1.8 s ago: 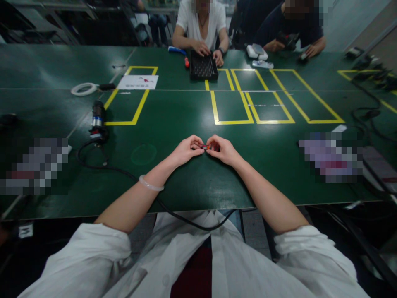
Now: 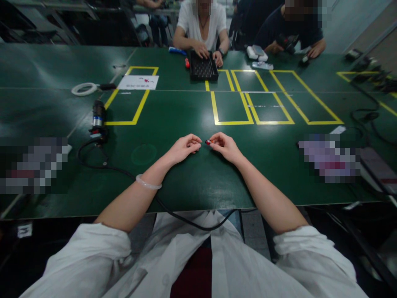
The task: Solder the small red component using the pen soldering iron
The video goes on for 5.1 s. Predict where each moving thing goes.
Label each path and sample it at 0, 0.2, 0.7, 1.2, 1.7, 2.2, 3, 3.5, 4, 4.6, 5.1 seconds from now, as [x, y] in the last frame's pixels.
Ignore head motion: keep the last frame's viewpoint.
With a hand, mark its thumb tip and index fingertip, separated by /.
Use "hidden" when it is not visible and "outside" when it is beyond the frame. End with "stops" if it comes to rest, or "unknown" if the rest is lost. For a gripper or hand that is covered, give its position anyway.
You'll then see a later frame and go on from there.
black and blue corded pen tool: [98, 120] [98, 120] [127, 123] [157, 126] [186, 128] [203, 133] [204, 133] [205, 132] [183, 127] [109, 118] [100, 115]
small red component: [208, 142] [208, 143] [206, 144] [207, 144] [206, 145] [204, 149] [200, 148] [200, 148] [176, 144] [108, 133] [103, 130]
left hand: [201, 146]/[200, 143] [175, 135]/[173, 132] unknown
right hand: [210, 146]/[211, 142] [210, 146]/[210, 142] [209, 148]/[209, 143] [209, 148]/[209, 144] [209, 148]/[210, 143] [206, 151]/[209, 148] [204, 151]/[203, 151] [204, 149]/[204, 148] [208, 147]/[208, 148] stops

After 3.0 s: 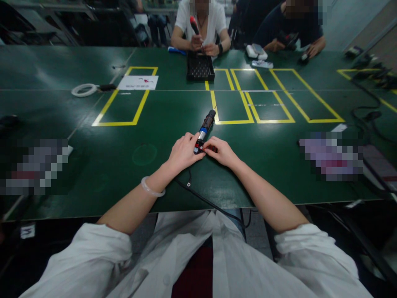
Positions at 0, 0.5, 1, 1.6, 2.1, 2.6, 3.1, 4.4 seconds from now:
black and blue corded pen tool: [205, 132] [206, 132] [184, 127] [110, 119] [101, 116] stops
small red component: [201, 147] [200, 147] [177, 144] [109, 134] [104, 131] [150, 140] [203, 151] [204, 147]
left hand: [203, 153]/[201, 136] [204, 150]/[200, 134] [181, 146]/[176, 130] [119, 134]/[104, 126] [111, 134]/[95, 128] unknown

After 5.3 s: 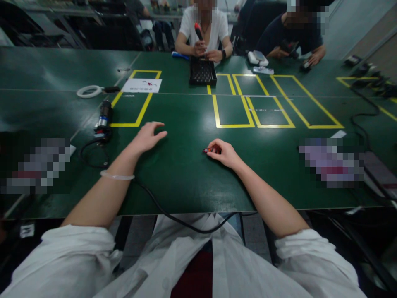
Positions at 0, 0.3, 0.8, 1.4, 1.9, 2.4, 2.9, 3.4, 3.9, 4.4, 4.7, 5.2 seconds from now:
black and blue corded pen tool: [104, 119] [105, 118] [138, 122] [207, 133] [206, 133] [200, 130] [133, 118] [112, 115] [108, 115] stops
small red component: [205, 151] [205, 152] [206, 150] [209, 149] [205, 149] [196, 148] hidden hidden hidden [156, 130] [201, 150] [206, 153]
left hand: [164, 134]/[160, 126] [118, 134]/[98, 128] [149, 140]/[138, 130] [207, 155]/[205, 139] [209, 154]/[206, 138] [200, 151]/[197, 135] [140, 132]/[127, 124] [119, 128]/[104, 121] [110, 127]/[99, 124] [153, 125]/[153, 124] [205, 146]/[206, 143] [208, 149]/[206, 149]
right hand: [208, 154]/[209, 150] [208, 154]/[209, 150] [208, 152]/[209, 148] [210, 152]/[212, 149] [210, 149]/[210, 151] [212, 147]/[210, 151] [211, 149]/[209, 151] [211, 150]/[209, 152] [211, 150]/[209, 151] [211, 150]/[209, 152] [207, 154]/[206, 146] [206, 154]/[210, 150]

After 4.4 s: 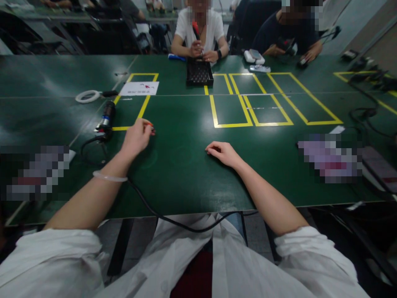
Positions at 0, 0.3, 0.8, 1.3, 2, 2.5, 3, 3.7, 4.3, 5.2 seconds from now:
black and blue corded pen tool: [106, 120] [106, 120] [106, 120] [106, 120] [106, 120] [106, 120] [106, 120] [152, 127] [180, 131] [203, 135]
small red component: [153, 132] [199, 151] [203, 153] stops
left hand: [150, 128]/[150, 126] [202, 147]/[203, 143] [204, 149]/[204, 150] [205, 154]/[204, 150] [204, 154]/[202, 148] [202, 151]/[201, 146] unknown

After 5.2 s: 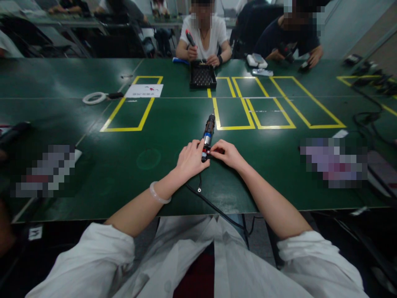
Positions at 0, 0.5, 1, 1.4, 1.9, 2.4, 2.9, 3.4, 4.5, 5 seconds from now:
black and blue corded pen tool: [208, 137] [207, 136] [197, 135] [150, 128] [113, 123] stops
small red component: [208, 152] [208, 153] [191, 152] [142, 143] [162, 147] [184, 151] [208, 156] stops
left hand: [208, 159]/[205, 142] [213, 155]/[205, 138] [195, 154]/[190, 137] [148, 144]/[138, 132] [116, 136]/[101, 132] unknown

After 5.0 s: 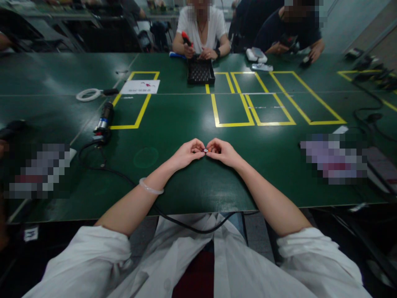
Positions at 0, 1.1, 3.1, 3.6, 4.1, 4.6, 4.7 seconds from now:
black and blue corded pen tool: [104, 122] [104, 122] hidden [199, 131] [208, 134] stops
right hand: [206, 155]/[208, 150] [207, 154]/[208, 150] [208, 152]/[209, 148] [211, 149]/[213, 145] [210, 153]/[211, 150] [211, 150]/[209, 150] [212, 150]/[209, 149]

